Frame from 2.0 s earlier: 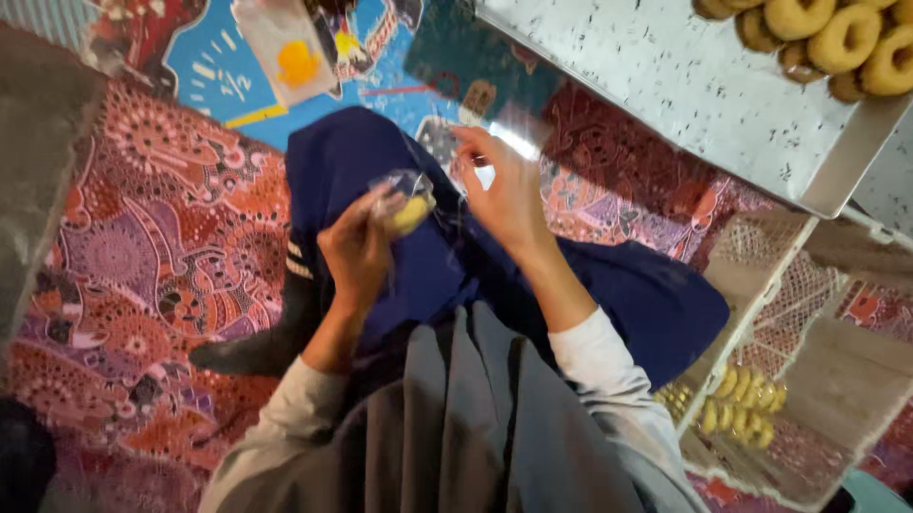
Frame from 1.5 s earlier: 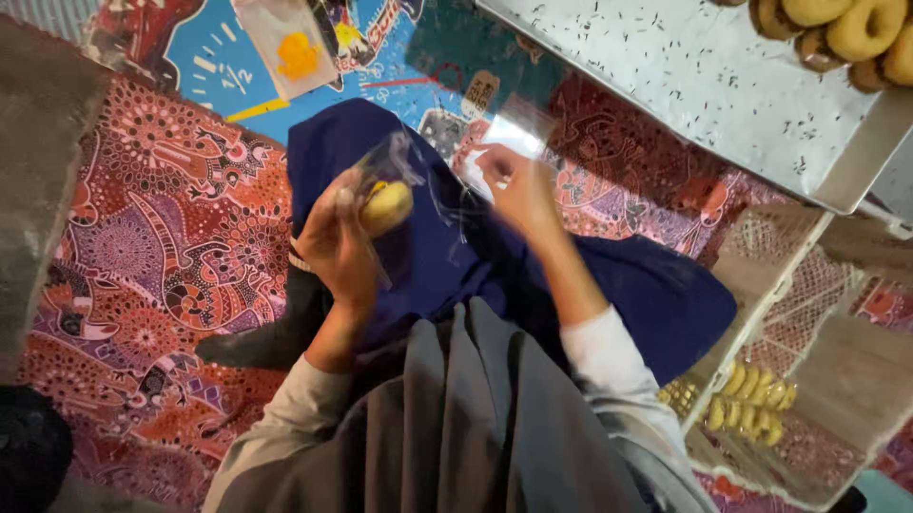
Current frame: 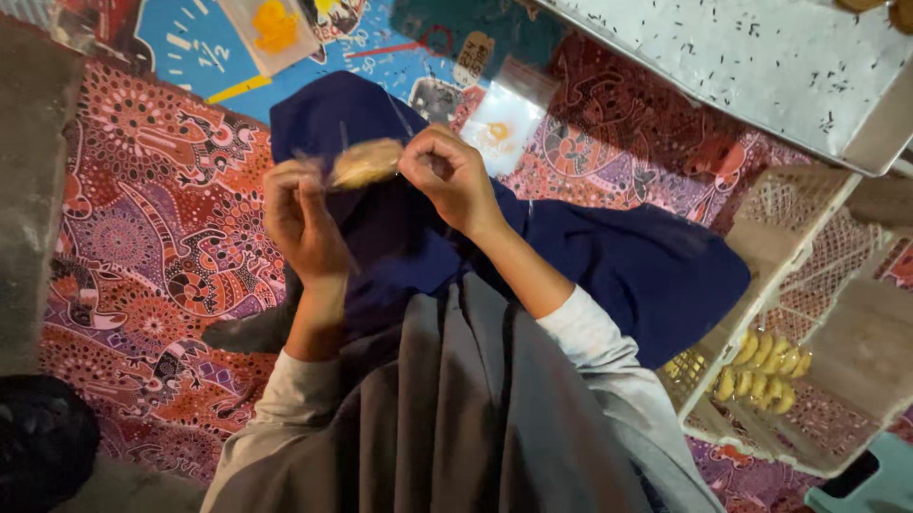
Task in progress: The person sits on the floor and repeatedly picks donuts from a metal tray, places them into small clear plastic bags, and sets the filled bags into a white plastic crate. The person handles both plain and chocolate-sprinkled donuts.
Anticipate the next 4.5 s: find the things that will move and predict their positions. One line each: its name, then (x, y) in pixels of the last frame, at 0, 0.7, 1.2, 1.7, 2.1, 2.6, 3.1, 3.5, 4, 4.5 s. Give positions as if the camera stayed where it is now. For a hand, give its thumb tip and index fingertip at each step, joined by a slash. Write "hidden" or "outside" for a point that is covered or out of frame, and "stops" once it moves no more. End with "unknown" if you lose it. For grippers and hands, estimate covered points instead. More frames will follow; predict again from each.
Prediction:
donut in clear bag: (365, 162) (571, 153) (586, 160) stops
chocolate-sprinkled donut: hidden hidden hidden hidden hidden outside (453, 66) (444, 67) (336, 206) (341, 203)
clear plastic bag with yellow logo: (505, 123) (505, 123) (505, 123) (512, 135) (500, 66) (434, 58) (436, 63) (451, 69) (358, 185) (355, 187)
left hand: (315, 180)/(322, 190) (495, 124)/(511, 102) (511, 126)/(518, 119) (479, 105)/(482, 92) (503, 125)/(500, 103) (368, 21)/(405, 23) (343, 23)/outside (490, 184)/(436, 97) (321, 183)/(332, 176) (340, 181)/(343, 170)
right hand: (408, 172)/(412, 176) (588, 139)/(603, 130) (545, 112)/(568, 95) (549, 114)/(552, 86) (510, 123)/(517, 75) outside (454, 123)/(487, 55) (457, 116)/(473, 46) (369, 190)/(369, 176) (381, 136)/(374, 117)

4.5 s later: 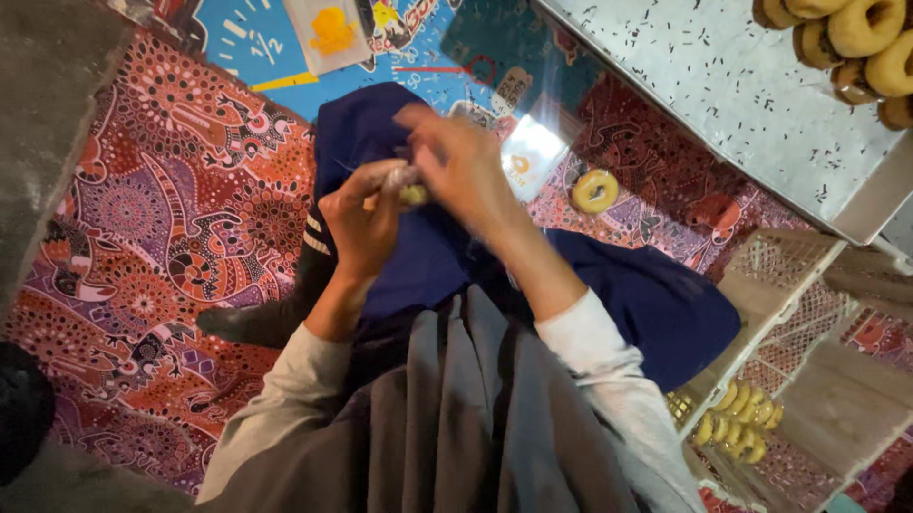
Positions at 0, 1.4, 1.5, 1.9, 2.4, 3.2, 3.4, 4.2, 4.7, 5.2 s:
chocolate-sprinkled donut: (408, 192) (371, 274) (393, 262) (407, 243) (474, 172) (601, 207) stops
clear plastic bag with yellow logo: (405, 185) (375, 267) (395, 247) (406, 228) (474, 174) (601, 207) stops
chocolate-sprinkled donut: outside outside outside outside outside outside outside outside outside (654, 89)
clear plastic bag with yellow logo: (529, 155) (529, 155) (529, 155) (529, 155) (529, 155) (562, 157) (561, 156) (538, 113) (481, 76) (520, 90)
left hand: (393, 176)/(397, 168) (377, 233)/(380, 234) (379, 227)/(380, 226) (368, 199)/(375, 201) (459, 190)/(458, 190) (564, 162)/(571, 132) (544, 132)/(551, 90) (524, 92)/(511, 61) (424, 45)/(464, 44) (465, 64)/(510, 41)
right hand: (438, 142)/(435, 124) (404, 224)/(404, 222) (437, 185)/(436, 175) (433, 192)/(426, 194) (504, 189)/(510, 182) (571, 157)/(575, 154) (564, 159)/(568, 160) (548, 147)/(553, 118) (703, 17)/outside (530, 138)/(583, 82)

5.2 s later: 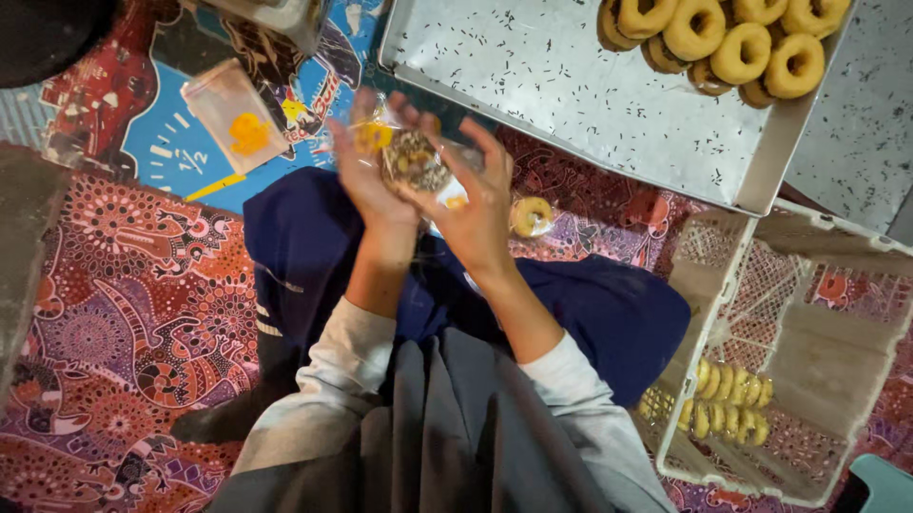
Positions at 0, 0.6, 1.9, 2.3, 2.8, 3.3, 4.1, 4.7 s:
chocolate-sprinkled donut: (531, 217) (531, 217) (531, 217) (531, 217) (531, 217) (531, 217) (618, 256) (695, 290)
clear plastic bag with yellow logo: (531, 217) (531, 217) (531, 217) (531, 217) (531, 217) (531, 217) (618, 256) (695, 290)
chocolate-sprinkled donut: (415, 160) hidden (358, 285) (344, 280) (349, 276) (343, 276) (544, 218) (696, 279)
clear plastic bag with yellow logo: (395, 145) (378, 236) (357, 266) (346, 281) (350, 273) (342, 273) (538, 219) (693, 280)
left hand: (338, 135)/(377, 104) (355, 248)/(361, 239) (303, 266)/(333, 262) (312, 280)/(319, 285) (310, 266)/(320, 268) (308, 275)/(312, 286) (527, 213)/(516, 210) (537, 249)/(535, 227)
right hand: (411, 187)/(437, 130) (385, 242)/(385, 220) (376, 254)/(360, 252) (376, 250)/(373, 254) (371, 276)/(366, 264) (374, 262)/(382, 268) (548, 216)/(563, 213) (671, 281)/(666, 263)

